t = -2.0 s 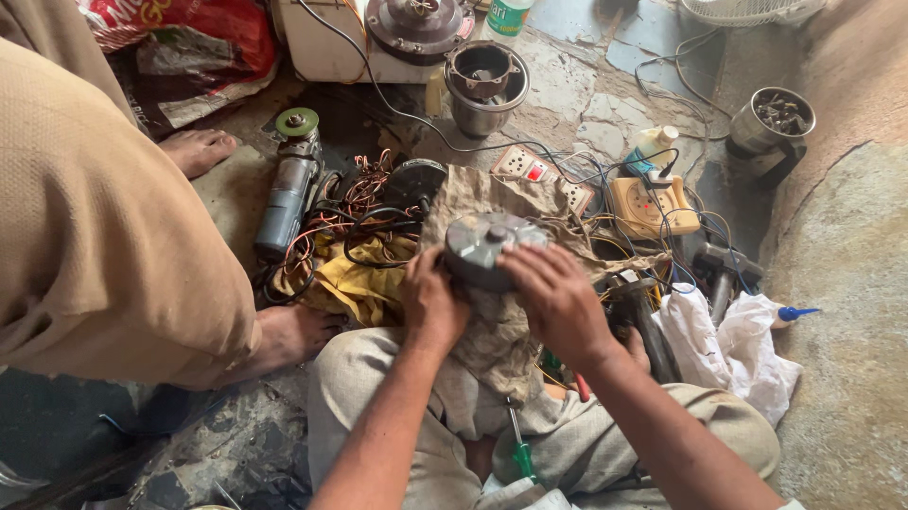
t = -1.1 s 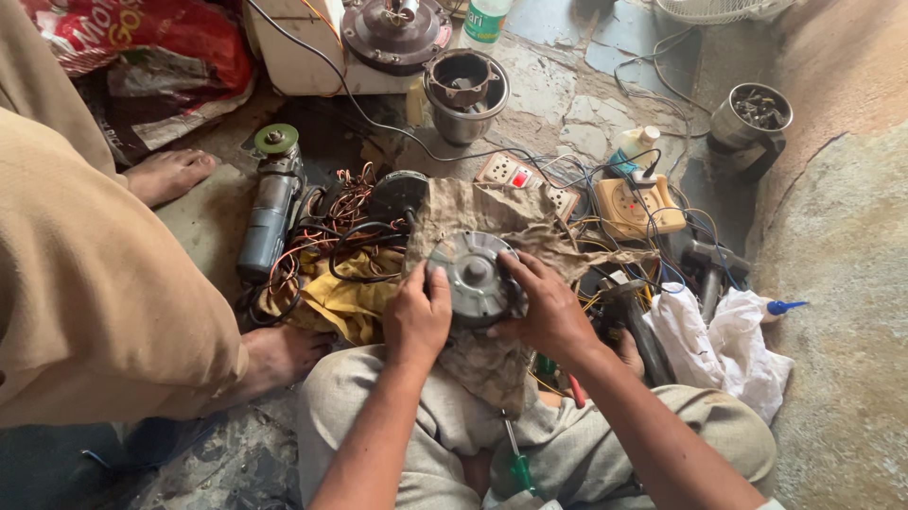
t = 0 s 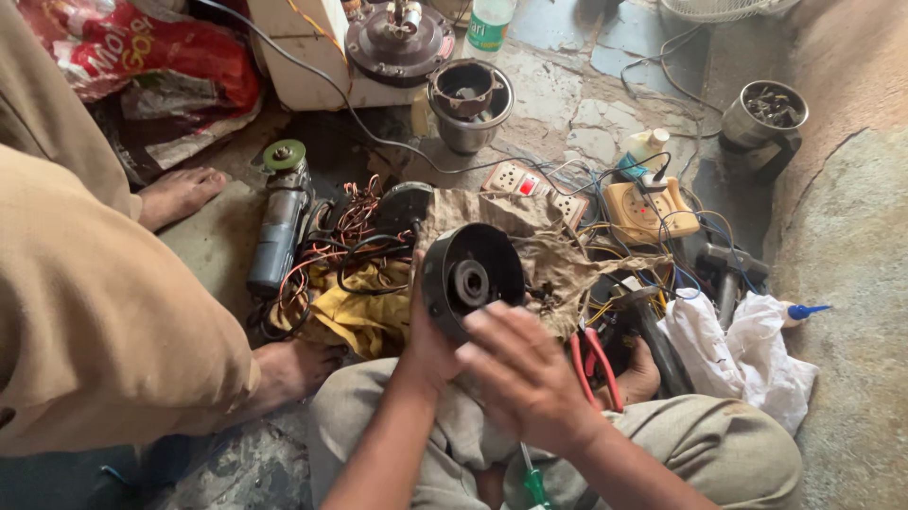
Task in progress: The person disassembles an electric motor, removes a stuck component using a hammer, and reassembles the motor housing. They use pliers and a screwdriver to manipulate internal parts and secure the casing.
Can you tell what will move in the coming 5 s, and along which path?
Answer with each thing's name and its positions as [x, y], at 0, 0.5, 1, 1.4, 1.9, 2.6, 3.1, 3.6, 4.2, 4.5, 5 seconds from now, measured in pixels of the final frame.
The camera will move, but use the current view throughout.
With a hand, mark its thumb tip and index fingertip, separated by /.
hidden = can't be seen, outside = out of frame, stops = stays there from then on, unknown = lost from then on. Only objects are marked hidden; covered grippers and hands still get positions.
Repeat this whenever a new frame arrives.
round metal motor cover: [472, 280] [458, 283] [442, 278] [456, 286] [456, 285] [463, 282] [463, 283] [491, 271] [482, 268] [471, 243] [479, 252]
green screwdriver with yellow shaft: [554, 370] [554, 370] [554, 370] [554, 370] [554, 370] [554, 370] [554, 370] hidden hidden hidden [694, 373]
left hand: [413, 258]/[477, 249] [420, 262]/[486, 260] [412, 270]/[441, 257] [418, 269]/[450, 257] [422, 268]/[453, 258] [430, 270]/[465, 261] [436, 268]/[474, 267] [479, 251]/[460, 211] [511, 313]/[469, 225] [501, 284]/[441, 205] [413, 236]/[487, 221]
right hand: [487, 384]/[468, 351] [545, 301]/[546, 265] [531, 293]/[534, 267] [477, 313]/[469, 276] [477, 309]/[476, 281] [494, 297]/[500, 279] [497, 293]/[504, 283] [605, 278]/[606, 269] [536, 364]/[551, 357] [537, 359]/[558, 355] [689, 400]/[698, 360]

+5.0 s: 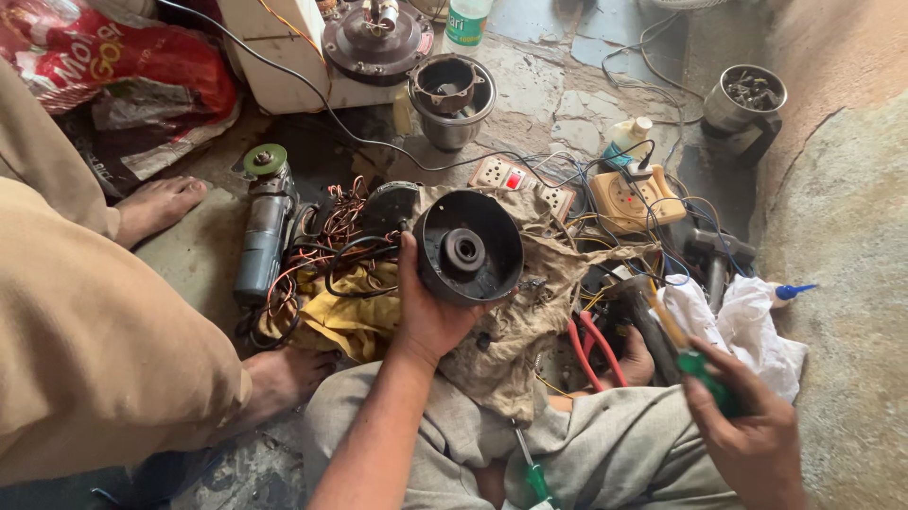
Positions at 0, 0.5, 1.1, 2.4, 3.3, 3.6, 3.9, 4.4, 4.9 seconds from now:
round metal motor cover: [468, 248] [481, 258] [481, 264] [491, 263] [461, 258] [453, 252] [453, 251] [454, 251] [476, 259]
green screwdriver with yellow shaft: [688, 358] [565, 331] [564, 343] [537, 307] [497, 314] [496, 310] [544, 292] [540, 293] [543, 249]
left hand: [401, 236]/[475, 217] [424, 240]/[488, 233] [427, 247]/[487, 237] [470, 266]/[478, 232] [445, 262]/[460, 241] [434, 264]/[445, 236] [415, 254]/[452, 233] [384, 243]/[456, 226] [402, 241]/[486, 236]
right hand: [685, 385]/[692, 344] [570, 354]/[565, 317] [584, 347]/[572, 314] [556, 347]/[542, 299] [517, 356]/[509, 317] [516, 343]/[509, 305] [562, 320]/[557, 280] [557, 316]/[547, 289] [539, 279]/[535, 255]

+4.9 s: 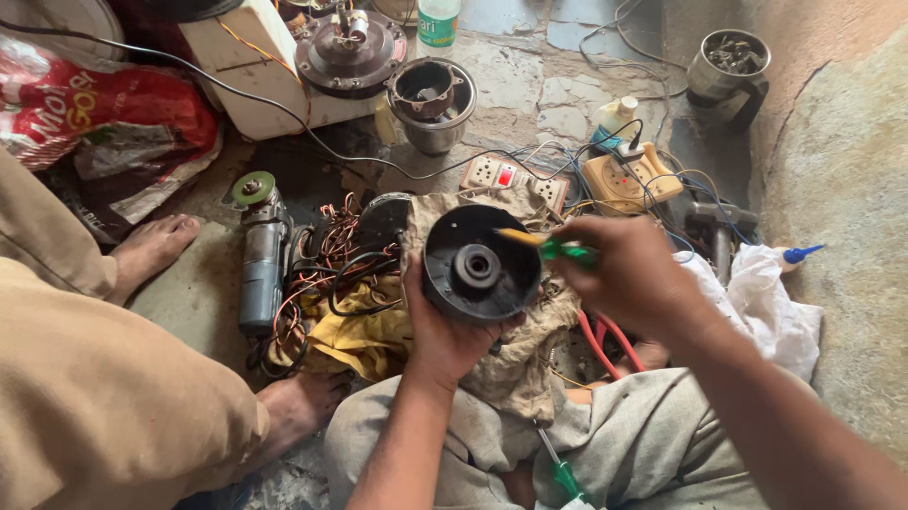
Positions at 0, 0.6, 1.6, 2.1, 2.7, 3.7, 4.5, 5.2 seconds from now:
round metal motor cover: [480, 264] [457, 231] [494, 249] [521, 273] [548, 312] [554, 323] [557, 324] [477, 295]
green screwdriver with yellow shaft: [546, 248] [658, 250] [631, 307] [611, 287] stops
left hand: [403, 255]/[487, 238] [487, 272]/[428, 201] [522, 303]/[491, 216] [449, 278]/[513, 236] [471, 309]/[553, 278] [494, 315]/[566, 300] [477, 319]/[567, 301] [409, 310]/[461, 255]
right hand: [546, 276]/[539, 252] [660, 273]/[658, 250] [637, 320]/[638, 294] [640, 317]/[651, 285] [646, 312]/[643, 290] [601, 320]/[592, 316] [654, 300]/[640, 311] [649, 301]/[643, 306]

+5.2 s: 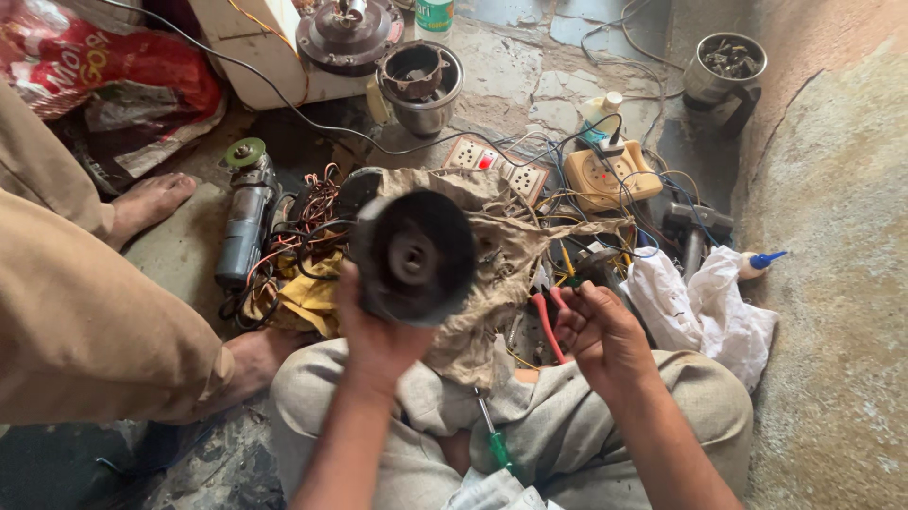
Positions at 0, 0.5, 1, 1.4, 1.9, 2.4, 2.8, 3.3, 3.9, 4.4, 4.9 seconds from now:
round metal motor cover: [413, 258] [375, 258] [395, 239] [407, 243] [420, 242] [427, 245] [394, 231] [382, 230] [468, 260] [451, 258] [451, 258]
dirty beige rag: [482, 269] [482, 269] [481, 239] [460, 212] [476, 219] [454, 198] [467, 237] [474, 241] [441, 232] [428, 217] [449, 265]
left hand: [342, 263]/[404, 221] [318, 264]/[372, 228] [355, 240]/[401, 220] [387, 244]/[422, 234] [407, 252]/[443, 246] [416, 245]/[450, 238] [367, 237]/[407, 217] [351, 234]/[393, 214] [417, 236]/[432, 245] [356, 179]/[348, 166] [377, 197]/[365, 160]
right hand: [592, 286]/[586, 291] [490, 365]/[501, 341] [467, 271]/[477, 278] [427, 243]/[424, 231] [443, 297]/[447, 296] [449, 207]/[454, 213] [452, 223]/[450, 216] [494, 306]/[499, 293] [562, 268]/[568, 266] [500, 269]/[495, 255] [539, 323]/[541, 317]

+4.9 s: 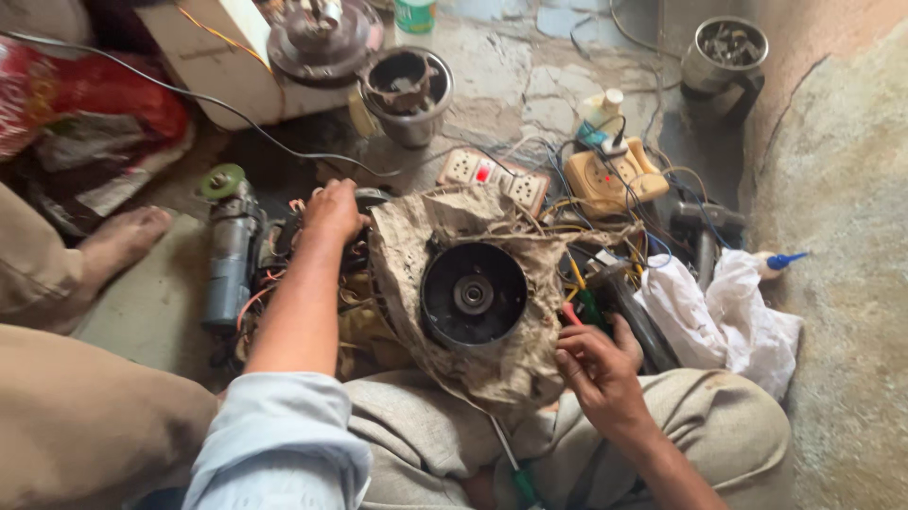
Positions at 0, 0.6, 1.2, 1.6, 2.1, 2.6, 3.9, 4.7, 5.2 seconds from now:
round metal motor cover: [474, 295] [474, 295] [474, 295] [474, 295] [474, 295] [474, 295] [474, 295] [589, 294] [564, 288]
motor body with rotor and shaft: [363, 213] [326, 238] [498, 327] [581, 285] [530, 328] [506, 322] [332, 308] [392, 298] [448, 295]
left hand: [373, 220]/[357, 181] [318, 264]/[307, 229] [437, 405]/[479, 374] [529, 426]/[512, 372] [540, 361]/[564, 317] [459, 307]/[503, 291] [321, 314]/[332, 268] [355, 292]/[395, 264] [403, 270]/[421, 244]
right hand: [562, 351]/[563, 344] [626, 311]/[619, 309] [517, 290]/[485, 289] [611, 267]/[586, 260] [598, 294]/[583, 301] [610, 337]/[609, 309] [519, 357]/[534, 329] [701, 251]/[599, 225] [659, 261]/[567, 244]

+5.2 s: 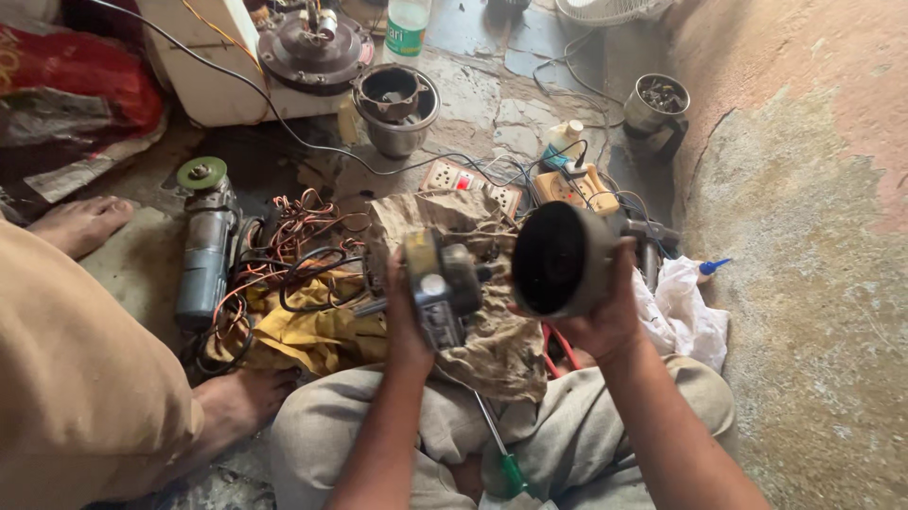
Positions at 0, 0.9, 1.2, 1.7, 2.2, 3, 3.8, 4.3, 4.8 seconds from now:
round metal motor cover: [563, 261] [509, 280] [509, 282] [512, 293] [515, 298] [502, 307] [499, 278] [417, 477] [417, 477]
motor body with rotor and shaft: [438, 286] [459, 291] [459, 292] [457, 299] [459, 302] [466, 306] [471, 261] [447, 314] [447, 314]
left hand: [397, 262]/[411, 239] [415, 269]/[432, 247] [414, 269]/[433, 243] [419, 271]/[441, 245] [425, 273]/[444, 245] [436, 277]/[454, 248] [444, 227]/[443, 230] [399, 322]/[370, 289] outside
right hand: [630, 248]/[552, 236] [549, 253]/[504, 258] [547, 255]/[502, 260] [550, 300]/[524, 248] [556, 301]/[521, 256] [554, 314]/[518, 264] [518, 253]/[507, 253] unknown

